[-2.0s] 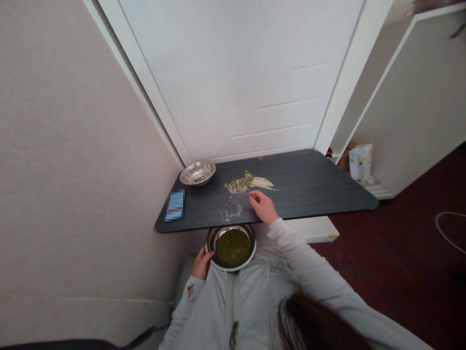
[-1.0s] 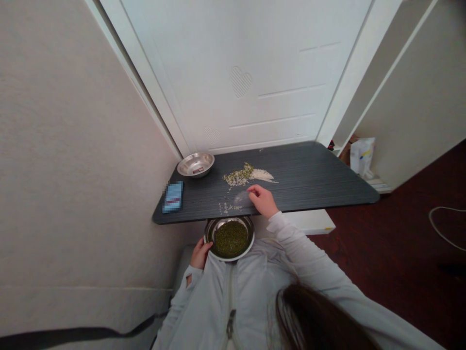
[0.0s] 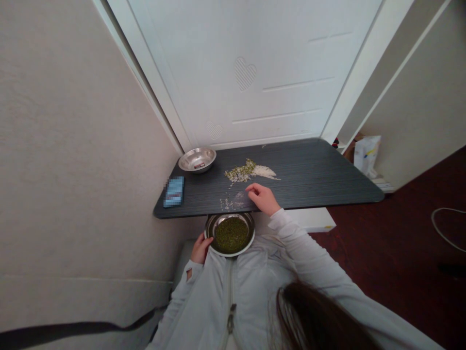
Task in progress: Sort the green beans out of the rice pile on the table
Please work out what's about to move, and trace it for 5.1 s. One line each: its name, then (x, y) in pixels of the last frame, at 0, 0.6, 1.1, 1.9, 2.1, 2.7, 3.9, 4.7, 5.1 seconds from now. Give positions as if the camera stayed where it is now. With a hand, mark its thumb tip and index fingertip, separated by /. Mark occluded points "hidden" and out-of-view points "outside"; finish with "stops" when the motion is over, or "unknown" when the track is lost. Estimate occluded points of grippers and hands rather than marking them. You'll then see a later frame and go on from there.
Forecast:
clear plastic scraper: (241, 197) (244, 196) (242, 196) (240, 197) (240, 197) (239, 200) (239, 199) (242, 195) (249, 186)
right hand: (251, 194)/(246, 192) (254, 192)/(250, 191) (253, 193)/(250, 194) (251, 194)/(247, 191) (251, 194)/(246, 192) (249, 196)/(244, 194) (249, 196)/(245, 194) (250, 192)/(246, 189) (259, 185)/(257, 181)

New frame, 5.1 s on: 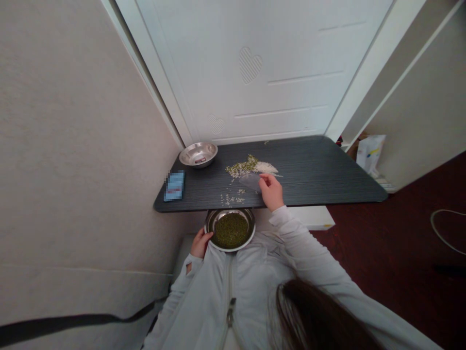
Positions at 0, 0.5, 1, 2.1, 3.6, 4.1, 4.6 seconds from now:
clear plastic scraper: (250, 182) (249, 183) (247, 186) (246, 187) stops
right hand: (261, 181)/(258, 177) (260, 182)/(257, 178) (257, 184)/(254, 180) (257, 185)/(253, 182) stops

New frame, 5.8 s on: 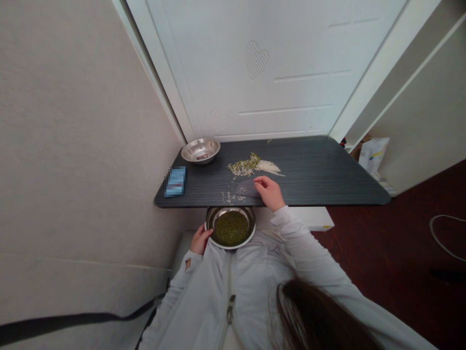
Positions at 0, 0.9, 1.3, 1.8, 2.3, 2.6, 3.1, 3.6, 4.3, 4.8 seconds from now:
clear plastic scraper: (246, 188) (246, 188) (246, 188) (246, 188) (253, 182) (249, 184) (240, 189) (265, 184) (258, 187) (260, 190)
right hand: (257, 185)/(253, 183) (257, 185)/(253, 183) (257, 185)/(253, 183) (257, 185)/(253, 183) (264, 180)/(261, 177) (259, 181)/(256, 177) (252, 187)/(250, 182) (272, 180)/(269, 174) (268, 185)/(264, 180) (270, 188)/(266, 184)

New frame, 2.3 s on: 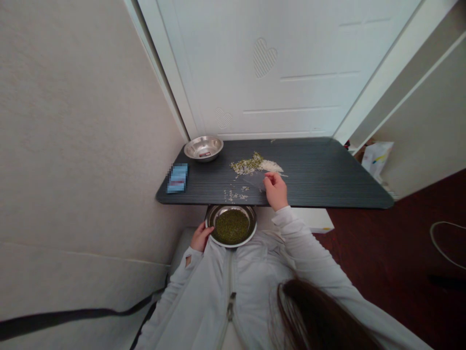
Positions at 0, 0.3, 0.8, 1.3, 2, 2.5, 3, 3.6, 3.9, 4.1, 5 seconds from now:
clear plastic scraper: (256, 181) (252, 183) (242, 187) (268, 184) (260, 187) (263, 189) (257, 187) (261, 189) (261, 189) (260, 188) (258, 192)
right hand: (267, 179)/(264, 176) (262, 180)/(259, 177) (254, 186)/(253, 181) (275, 180)/(272, 174) (271, 184)/(267, 180) (273, 188)/(269, 184) (269, 186)/(265, 181) (273, 188)/(268, 184) (273, 188)/(269, 183) (272, 188)/(268, 183) (270, 191)/(266, 187)

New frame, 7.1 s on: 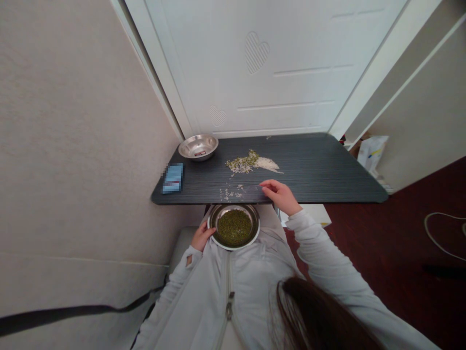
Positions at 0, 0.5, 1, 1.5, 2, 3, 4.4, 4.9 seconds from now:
clear plastic scraper: (252, 191) (252, 189) (244, 193) (245, 185) (230, 190) (226, 195) (266, 183) (255, 188)
right hand: (264, 190)/(260, 187) (263, 188)/(259, 184) (254, 191)/(249, 188) (257, 184)/(256, 176) (241, 192)/(236, 186) (236, 196)/(229, 192) (275, 182)/(273, 178) (264, 187)/(261, 182)

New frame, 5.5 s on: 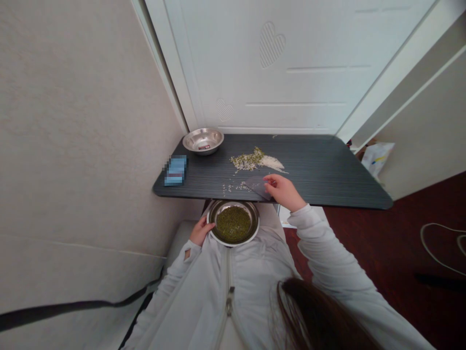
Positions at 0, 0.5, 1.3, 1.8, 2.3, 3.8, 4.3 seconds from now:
clear plastic scraper: (257, 187) (253, 190) (260, 186) (252, 188) stops
right hand: (267, 186)/(262, 181) (264, 190)/(259, 186) (270, 185)/(266, 181) (262, 186)/(257, 182) (261, 189)/(256, 185) stops

